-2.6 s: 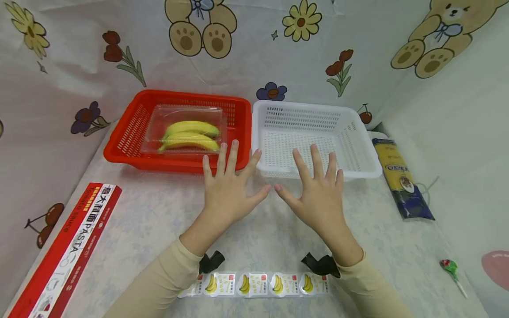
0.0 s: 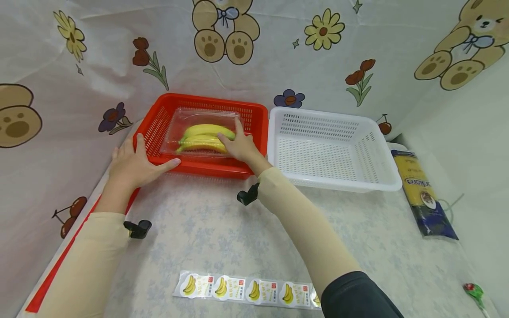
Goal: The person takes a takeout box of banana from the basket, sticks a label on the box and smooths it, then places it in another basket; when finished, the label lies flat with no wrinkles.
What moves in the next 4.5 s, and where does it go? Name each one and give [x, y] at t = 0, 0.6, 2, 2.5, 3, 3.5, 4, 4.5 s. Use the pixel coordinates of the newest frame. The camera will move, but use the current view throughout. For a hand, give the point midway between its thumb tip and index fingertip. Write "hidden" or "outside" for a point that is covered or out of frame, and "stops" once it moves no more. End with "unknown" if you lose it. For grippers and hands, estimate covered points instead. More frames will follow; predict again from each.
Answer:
clear plastic box of bananas: [202, 134] [203, 135] [229, 111] [254, 124] [269, 140] [274, 159] [282, 183] [280, 198]
right hand: [230, 124] [229, 120] [276, 103] [304, 117] [323, 134] [330, 155] [335, 181] [328, 204]

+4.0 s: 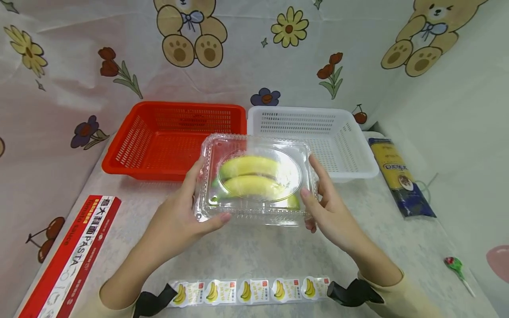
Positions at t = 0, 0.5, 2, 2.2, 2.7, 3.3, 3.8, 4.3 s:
clear plastic box of bananas: [255, 179] [256, 195] [285, 216] [288, 216] [290, 213] stops
left hand: [221, 185] [222, 201] [256, 220] [260, 219] [262, 218] [263, 216] [288, 234] [317, 287]
right hand: [308, 173] [305, 196] [327, 219] [330, 218] [331, 215] [332, 212] [341, 224] [350, 269]

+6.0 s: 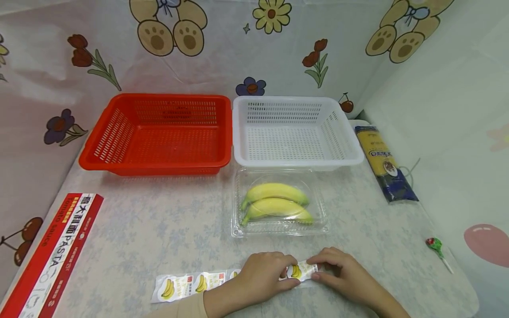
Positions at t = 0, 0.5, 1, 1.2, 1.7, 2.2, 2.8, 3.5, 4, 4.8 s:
white banana label sticker: [304, 270] [304, 269] [303, 249] [297, 231] [283, 197] [279, 193] stops
left hand: [303, 277] [303, 269] [301, 246] [293, 227] [279, 194] [276, 188] [274, 191] [273, 197] [272, 198] [253, 191]
right hand: [314, 271] [318, 269] [318, 248] [312, 233] [295, 197] [290, 192] [291, 195] [290, 197] [291, 199] [346, 150]

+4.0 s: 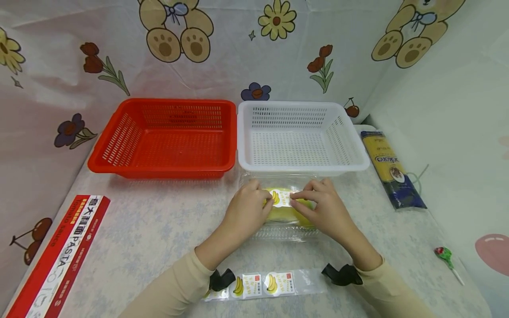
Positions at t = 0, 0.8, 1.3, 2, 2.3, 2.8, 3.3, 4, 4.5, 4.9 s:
clear plastic box of bananas: [284, 208] [284, 208] [284, 208] [282, 211] [281, 214] [274, 222] [277, 205] [294, 133] [294, 130] [291, 136]
white banana label sticker: [282, 198] [281, 198] [281, 198] [279, 202] [278, 206] [269, 213] [275, 195] [291, 121] [291, 117] [293, 126]
left hand: [275, 202] [257, 195] [254, 204] [249, 210] [246, 213] [234, 223] [229, 204] [256, 126] [265, 120] [272, 124]
right hand: [295, 204] [351, 155] [358, 148] stops

